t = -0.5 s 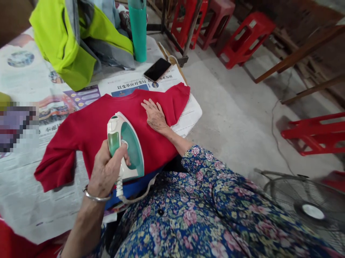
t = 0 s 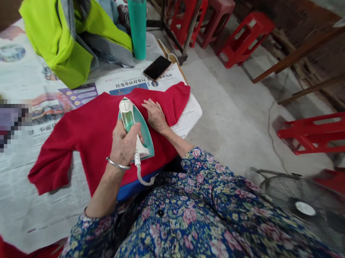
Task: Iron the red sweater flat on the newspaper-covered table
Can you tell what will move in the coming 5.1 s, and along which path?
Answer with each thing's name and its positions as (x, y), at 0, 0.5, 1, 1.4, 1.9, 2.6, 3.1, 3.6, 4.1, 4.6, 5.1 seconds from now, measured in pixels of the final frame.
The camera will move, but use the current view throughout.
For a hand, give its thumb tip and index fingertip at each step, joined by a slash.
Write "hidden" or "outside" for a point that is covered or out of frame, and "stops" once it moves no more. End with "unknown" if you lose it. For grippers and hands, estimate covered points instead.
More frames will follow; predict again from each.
white and teal iron: (136, 131) (126, 106) (128, 144) (124, 127) (102, 109) (113, 146) (99, 120) (101, 155) (122, 138) (111, 113) (96, 150)
left hand: (143, 123)/(135, 123) (132, 89)/(123, 96) (132, 137)/(126, 142) (126, 119)/(121, 119) (100, 95)/(94, 97) (113, 143)/(108, 151) (98, 108)/(92, 110) (97, 151)/(94, 160) (124, 133)/(118, 139) (109, 100)/(105, 102) (93, 141)/(89, 148)
right hand: (148, 110)/(138, 107) (143, 113)/(138, 107) (142, 113)/(137, 107) (142, 113)/(138, 107) (142, 113)/(137, 107) (142, 114)/(137, 107) (142, 114)/(137, 107) (140, 113)/(135, 106) (136, 116)/(135, 107) stops

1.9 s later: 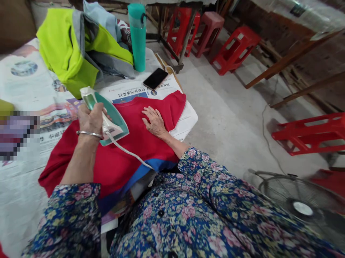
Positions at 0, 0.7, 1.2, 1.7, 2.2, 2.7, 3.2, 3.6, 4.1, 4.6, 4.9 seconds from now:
white and teal iron: (106, 117) (118, 150) (104, 127) (106, 158) (126, 143) (115, 120) (102, 154) (112, 147) (97, 134) (117, 160) (126, 147)
left hand: (105, 104)/(99, 107) (118, 147)/(113, 155) (103, 116)/(98, 118) (104, 155)/(100, 163) (128, 138)/(122, 144) (113, 109)/(109, 111) (100, 146)/(95, 152) (111, 141)/(108, 148) (95, 120)/(88, 126) (117, 158)/(112, 165) (127, 143)/(122, 148)

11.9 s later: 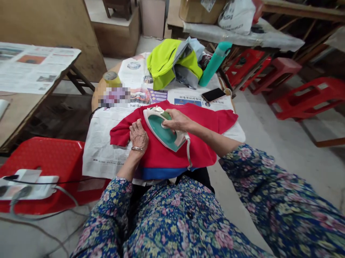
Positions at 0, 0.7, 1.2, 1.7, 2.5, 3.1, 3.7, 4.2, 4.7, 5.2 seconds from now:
white and teal iron: (164, 128) (208, 116) (223, 127) (244, 125) (215, 147) (220, 147) (244, 129) (214, 147) (210, 122) (208, 155)
red sweater with blue hem: (167, 140) (167, 140) (167, 140) (167, 140) (170, 125) (166, 132) stops
left hand: (142, 131)/(139, 120) (143, 127)/(146, 118) (187, 134)/(189, 124) (196, 156)/(203, 149) (217, 113)/(216, 110) (212, 102)/(214, 103) (188, 132)/(189, 121) (186, 159)/(182, 138) (186, 159)/(182, 138) (172, 124)/(171, 118)
right hand: (163, 126)/(163, 122) (207, 115)/(210, 110) (223, 125)/(225, 121) (241, 124)/(244, 121) (211, 146)/(214, 141) (214, 141)/(215, 133) (245, 120)/(245, 112) (214, 141)/(210, 126) (209, 116)/(206, 108) (212, 160)/(199, 142)

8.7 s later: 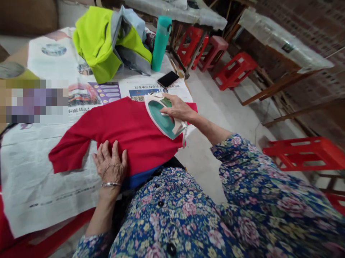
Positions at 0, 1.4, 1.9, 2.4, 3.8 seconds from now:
white and teal iron: (164, 115) (145, 134) (170, 132) (176, 121) (182, 134)
red sweater with blue hem: (129, 135) (134, 129) stops
left hand: (125, 152)/(117, 143) (121, 94)/(118, 94) (120, 89)/(113, 88) (155, 148)/(159, 136) (156, 165)/(162, 151)
right hand: (159, 112)/(152, 101) (148, 142)/(131, 128) (173, 132)/(166, 116) (172, 118)/(168, 104) (181, 130)/(176, 117)

